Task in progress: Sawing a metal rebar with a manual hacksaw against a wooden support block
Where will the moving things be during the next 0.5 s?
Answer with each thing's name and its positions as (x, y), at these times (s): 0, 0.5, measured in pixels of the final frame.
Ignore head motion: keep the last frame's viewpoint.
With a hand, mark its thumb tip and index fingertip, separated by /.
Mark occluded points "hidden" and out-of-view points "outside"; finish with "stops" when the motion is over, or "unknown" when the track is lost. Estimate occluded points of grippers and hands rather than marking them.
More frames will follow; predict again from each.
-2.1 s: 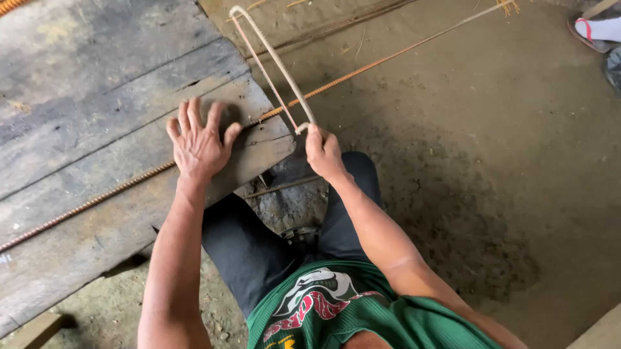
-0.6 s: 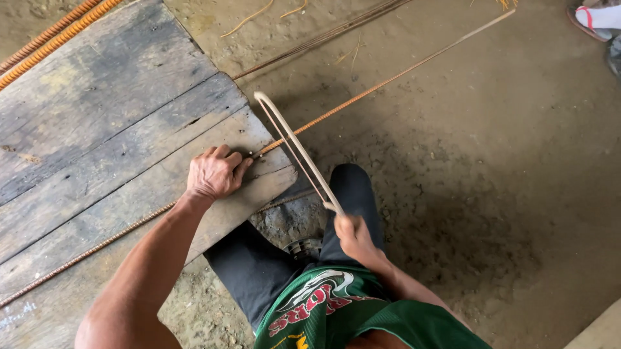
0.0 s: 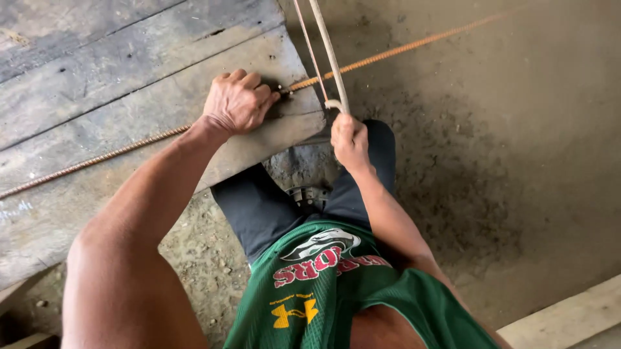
hacksaw with bent rebar frame: (325, 48) (340, 78)
right hand: (343, 122)/(351, 133) (375, 154)/(371, 154)

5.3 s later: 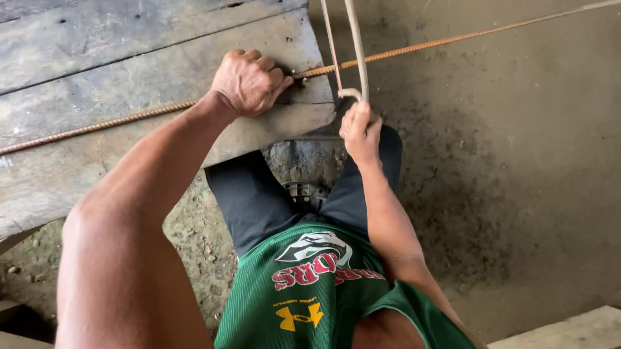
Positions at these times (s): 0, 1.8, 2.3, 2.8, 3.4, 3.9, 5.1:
hacksaw with bent rebar frame: (349, 41) (367, 124) (354, 69) (353, 32) (369, 107) (356, 40) (359, 31)
right hand: (358, 121)/(356, 113) (375, 210)/(380, 207) (361, 163)/(368, 162) (367, 105)/(363, 119) (383, 199)/(381, 204) (368, 128)/(358, 145) (366, 113)/(360, 131)

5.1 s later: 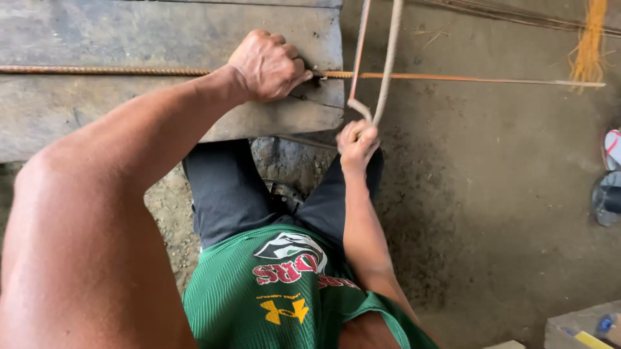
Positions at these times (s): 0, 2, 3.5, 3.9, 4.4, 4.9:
hacksaw with bent rebar frame: (379, 52) (375, 43) (368, 28) (377, 63) (369, 69) (330, 65)
long rusty rebar rod: (310, 74) (319, 65) (294, 62) stops
left hand: (313, 73)/(286, 70) (312, 68)/(283, 66) (248, 45)/(225, 3) (227, 24)/outside (222, 19)/outside (221, 18)/outside
right hand: (367, 130)/(356, 146) (371, 122)/(366, 126) (362, 119)/(355, 134) (367, 120)/(360, 126) (367, 127)/(358, 134) (326, 126)/(320, 126)

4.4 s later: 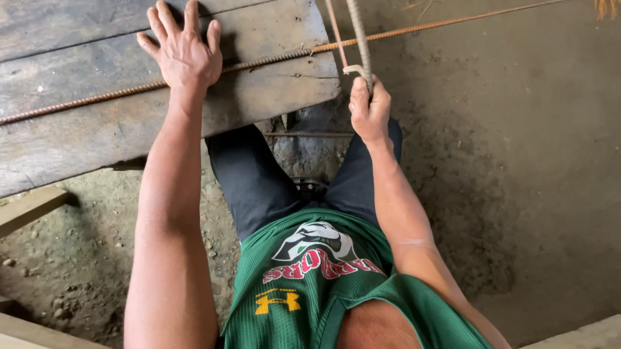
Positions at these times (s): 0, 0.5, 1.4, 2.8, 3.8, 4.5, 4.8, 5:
hacksaw with bent rebar frame: (351, 31) (314, 37) (288, 43) (288, 43) (288, 43) (288, 43) (288, 43) (288, 52)
long rusty rebar rod: (289, 55) (289, 55) (290, 59) (314, 79) (312, 77) (316, 54) stops
left hand: (215, 24)/(193, 6) (214, 23)/(192, 3) (286, 69)/(275, 42) (233, 56)/(245, 28) (220, 63)/(235, 33) (215, 67)/(230, 31) stops
right hand: (361, 82)/(355, 93) (321, 88)/(317, 93) (267, 141)/(257, 143) (437, 17)/(446, 41) (453, 14)/(461, 36) (420, 35)/(419, 36) (298, 132)/(309, 107) (304, 126)/(311, 115)

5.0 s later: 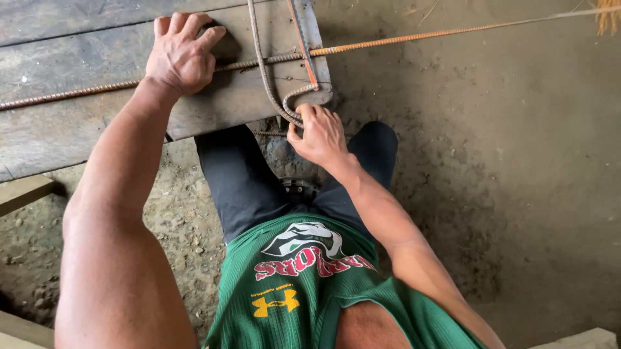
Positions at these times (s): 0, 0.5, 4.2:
hacksaw with bent rebar frame: (281, 50) (360, 57) (361, 78)
left hand: (208, 59)/(222, 31) (208, 55)/(219, 31) (247, 50)/(242, 53)
right hand: (294, 127)/(301, 116) (359, 127)/(356, 148) (394, 154)/(380, 171)

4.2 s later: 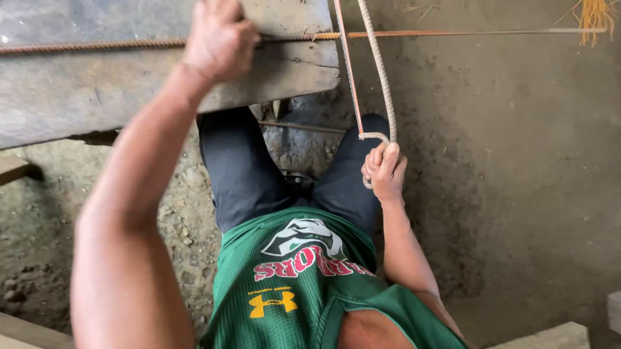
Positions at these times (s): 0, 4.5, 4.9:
hacksaw with bent rebar frame: (367, 70) (373, 91) (363, 30)
long rusty rebar rod: (305, 38) (295, 34) (289, 24)
left hand: (253, 32)/(248, 35) (311, 32)/(296, 27) (310, 29)/(295, 27)
right hand: (397, 148)/(382, 164) (391, 173)/(382, 189) (373, 116)/(370, 120)

